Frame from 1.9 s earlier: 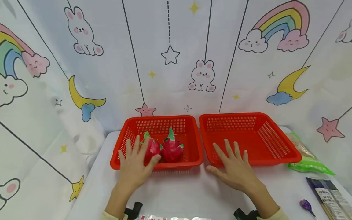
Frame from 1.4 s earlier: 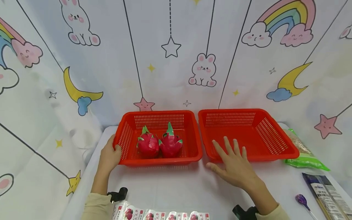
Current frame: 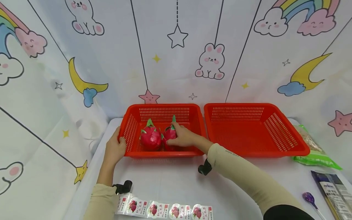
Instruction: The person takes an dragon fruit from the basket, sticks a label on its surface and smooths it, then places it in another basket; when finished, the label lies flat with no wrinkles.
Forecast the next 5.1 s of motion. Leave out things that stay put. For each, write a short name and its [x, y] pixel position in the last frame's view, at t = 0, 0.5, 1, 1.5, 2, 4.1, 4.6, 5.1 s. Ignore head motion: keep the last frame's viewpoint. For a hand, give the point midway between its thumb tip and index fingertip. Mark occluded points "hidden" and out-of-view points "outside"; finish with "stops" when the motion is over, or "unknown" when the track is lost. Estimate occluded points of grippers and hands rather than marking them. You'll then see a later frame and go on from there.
dragon fruit with dark green tip: [171, 137] [171, 136] [172, 136] [173, 134] [192, 133] [231, 192] stops
strip of fruit labels: [165, 210] [165, 210] [165, 210] [165, 210] [165, 210] [169, 210] [168, 209] [172, 199]
white dragon fruit label: [202, 213] [202, 213] [202, 213] [202, 213] [202, 213] [202, 213] [200, 208] [194, 194]
white dragon fruit label: [180, 211] [180, 211] [180, 211] [180, 211] [180, 211] [180, 211] [184, 211] [177, 197]
left hand: [121, 131] [120, 131] [120, 132] [121, 132] [120, 131] [185, 217] [177, 208] [175, 198]
right hand: [170, 133] [170, 134] [174, 131] [172, 135] [193, 132] [231, 190] [231, 190] [228, 180]

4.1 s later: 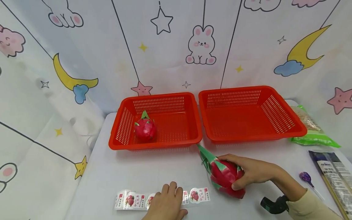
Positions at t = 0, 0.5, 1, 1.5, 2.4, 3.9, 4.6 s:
dragon fruit with dark green tip: [226, 177] [226, 177] [225, 179] [226, 185] stops
strip of fruit labels: [159, 199] [160, 199] [162, 189] [175, 175] [172, 179] [165, 185] [158, 198]
white dragon fruit label: [199, 195] [198, 194] [190, 181] [202, 175] [199, 176] [203, 172] [208, 171]
white dragon fruit label: [184, 197] [182, 198] [174, 185] [183, 174] [182, 176] hidden [184, 201]
left hand: [183, 203] [175, 196] [172, 186] [180, 172] [189, 179] [184, 187] [188, 207]
right hand: [226, 175] [226, 175] [223, 166] [195, 169] [193, 171] [200, 169] [206, 167]

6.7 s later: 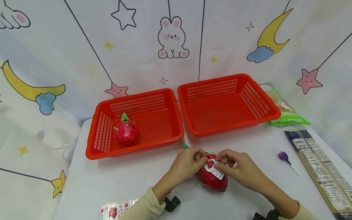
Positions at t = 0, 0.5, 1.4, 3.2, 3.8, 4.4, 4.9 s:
dragon fruit with dark green tip: [211, 175] [212, 175] [212, 174] [213, 174] [213, 173] [216, 177] [242, 144]
white dragon fruit label: [214, 167] [213, 167] [214, 166] [216, 168] [216, 168] [218, 172] [249, 141]
left hand: [207, 161] [207, 166] [207, 166] [218, 174] [219, 174] [223, 179] [250, 148]
right hand: [217, 166] [217, 165] [223, 165] [228, 155] [267, 91] stops

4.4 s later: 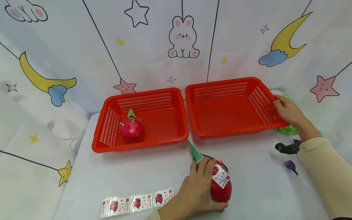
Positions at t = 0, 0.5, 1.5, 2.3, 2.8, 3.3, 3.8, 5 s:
dragon fruit with dark green tip: [218, 180] [247, 150] [241, 113] stops
dragon fruit with light green tip: [132, 129] [132, 129] [132, 129] [132, 129] [132, 129] [132, 129] [132, 129] [136, 115]
white dragon fruit label: [220, 176] [255, 147] [248, 107] [245, 109] stops
left hand: [224, 184] [256, 155] [248, 114] [220, 105] [100, 127] [99, 131] stops

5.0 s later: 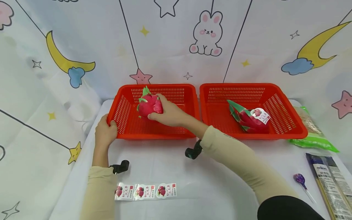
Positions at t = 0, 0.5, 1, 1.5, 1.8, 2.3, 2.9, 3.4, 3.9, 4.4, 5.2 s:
dragon fruit with light green tip: [150, 106] [206, 161] [217, 172] [214, 171] [214, 170] [215, 169] [215, 169] [214, 166] stops
strip of fruit labels: [155, 191] [155, 191] [155, 191] [155, 191] [155, 191] [154, 190] [145, 175] [163, 171] [166, 172] [164, 173] [150, 182]
white dragon fruit label: [166, 190] [166, 190] [166, 190] [166, 190] [166, 190] [166, 190] [156, 177] [178, 173] [181, 175] [181, 176] [187, 177]
left hand: [111, 117] [111, 117] [110, 117] [101, 113] [146, 163] [152, 194] [144, 175] [165, 170] [170, 171] [166, 174] [150, 180]
right hand: [152, 109] [212, 159] [223, 175] [219, 173] [220, 173] [220, 171] [220, 169] [182, 166] [178, 172] [178, 175] [190, 175]

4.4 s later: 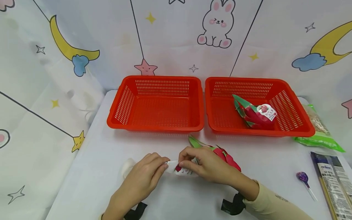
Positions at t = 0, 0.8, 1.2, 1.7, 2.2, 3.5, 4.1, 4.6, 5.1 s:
strip of fruit labels: [168, 165] [152, 173] [152, 175] [158, 172] [147, 159] stops
white dragon fruit label: [184, 169] [190, 170] [207, 168] [220, 164] [227, 173] [226, 169] stops
left hand: [169, 166] [153, 171] [152, 172] [158, 168] [221, 170] [220, 160] [218, 156] stops
right hand: [181, 168] [193, 168] [207, 162] [221, 157] [227, 165] [230, 168] [232, 170] [233, 174] [237, 168]

